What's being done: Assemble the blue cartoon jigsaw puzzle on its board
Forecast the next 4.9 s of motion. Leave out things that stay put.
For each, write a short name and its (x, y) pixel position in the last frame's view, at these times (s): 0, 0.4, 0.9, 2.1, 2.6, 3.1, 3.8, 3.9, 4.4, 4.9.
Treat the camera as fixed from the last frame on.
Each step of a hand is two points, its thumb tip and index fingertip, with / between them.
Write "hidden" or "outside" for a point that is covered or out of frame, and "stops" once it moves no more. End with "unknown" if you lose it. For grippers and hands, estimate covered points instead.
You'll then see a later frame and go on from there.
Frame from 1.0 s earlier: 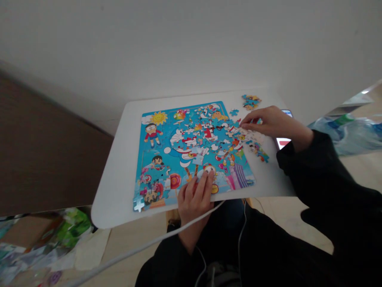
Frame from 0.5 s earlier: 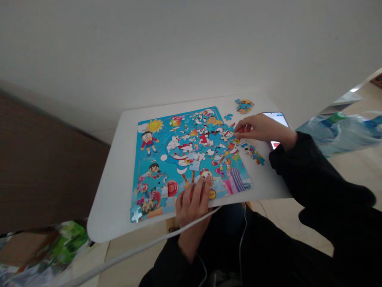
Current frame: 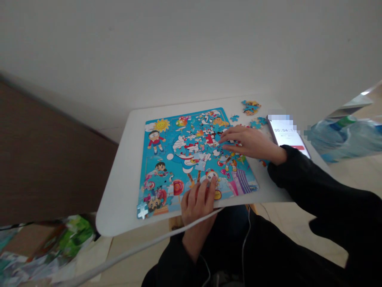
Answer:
blue and pink puzzle piece: hidden hidden hidden hidden (201, 137) (153, 177) (152, 181) (152, 181) (152, 181) hidden
left hand: (213, 194)/(214, 180) (219, 197)/(213, 182) (213, 195)/(215, 179) (219, 196)/(215, 179) (218, 196)/(215, 179) (215, 198)/(214, 181) (220, 198)/(215, 179) (220, 198)/(215, 179) (218, 196)/(215, 179) (211, 194)/(214, 180)
right hand: (224, 148)/(218, 145) (208, 178)/(195, 161) (217, 161)/(208, 146) (205, 151)/(199, 144) (206, 147)/(196, 135) (154, 184)/(155, 176) (207, 135)/(205, 135) (220, 135)/(217, 135) (221, 152)/(218, 146) (223, 151)/(211, 140)

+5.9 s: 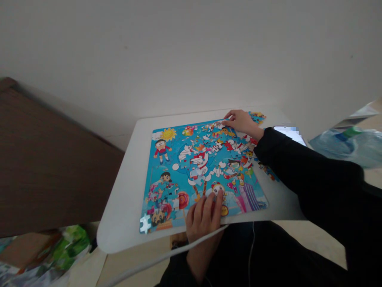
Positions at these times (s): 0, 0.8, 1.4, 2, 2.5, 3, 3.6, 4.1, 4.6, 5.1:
blue, white and red puzzle piece: hidden hidden hidden hidden hidden (214, 132) (211, 125) (212, 119) (221, 118) (219, 124)
right hand: (221, 122)/(225, 120) (220, 135)/(214, 125) (221, 128)/(216, 123) (210, 130)/(205, 124) (213, 140)/(211, 136) (215, 137)/(211, 131) (211, 127)/(214, 129) (209, 121)/(210, 119) (216, 121)/(215, 121) (213, 128)/(214, 126)

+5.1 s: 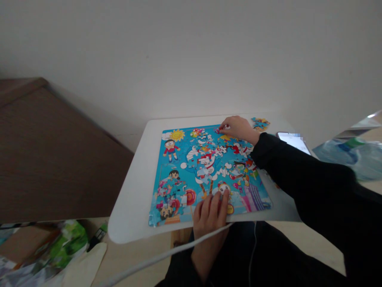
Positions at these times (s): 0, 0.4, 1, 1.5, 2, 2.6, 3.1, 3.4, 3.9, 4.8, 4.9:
right hand: (219, 131)/(220, 129) (225, 127)/(220, 126) (224, 124)/(217, 123) (223, 129)/(216, 130) (222, 130)/(216, 132) (213, 145)/(212, 140) (216, 135)/(210, 132) (221, 149)/(216, 144) (224, 150)/(222, 148) (220, 161)/(215, 156) (220, 157)/(218, 157)

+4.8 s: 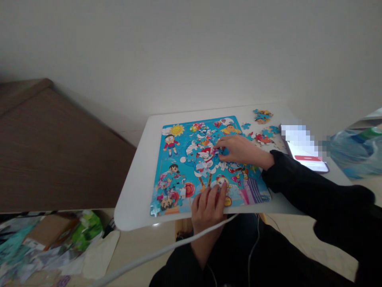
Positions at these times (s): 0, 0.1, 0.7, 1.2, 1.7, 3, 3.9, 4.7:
right hand: (219, 155)/(215, 151) (218, 151)/(217, 151) (215, 119)/(211, 120) (222, 144)/(217, 144) (241, 158)/(231, 155) (246, 148)/(239, 143) (274, 153)/(273, 150) (265, 139)/(257, 136)

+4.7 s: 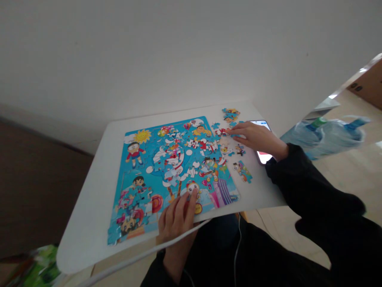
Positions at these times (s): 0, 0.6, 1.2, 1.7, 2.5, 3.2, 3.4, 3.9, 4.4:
multicolored puzzle piece: hidden hidden (226, 145) (225, 145) (198, 169) (205, 172) (203, 174) (205, 174) (211, 180)
left hand: (200, 209)/(195, 191) (198, 209)/(195, 193) (195, 207)/(194, 192) (199, 208)/(195, 193) (195, 206)/(197, 191) stops
right hand: (233, 138)/(227, 136) (228, 146)/(225, 140) (244, 138)/(245, 137) (228, 146)/(226, 143) (194, 176)/(197, 174) (209, 176)/(204, 177) (208, 175)/(200, 176) (210, 181)/(205, 175) (213, 188)/(209, 180)

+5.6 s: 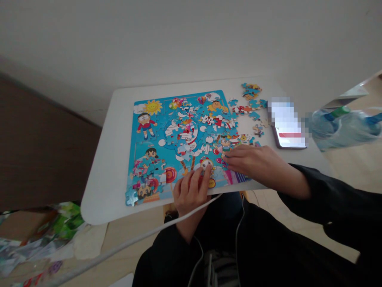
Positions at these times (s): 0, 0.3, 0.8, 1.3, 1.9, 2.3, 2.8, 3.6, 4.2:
blue and orange puzzle piece: hidden hidden hidden (253, 101) (254, 102) (254, 101) (253, 101) (252, 102) (258, 95)

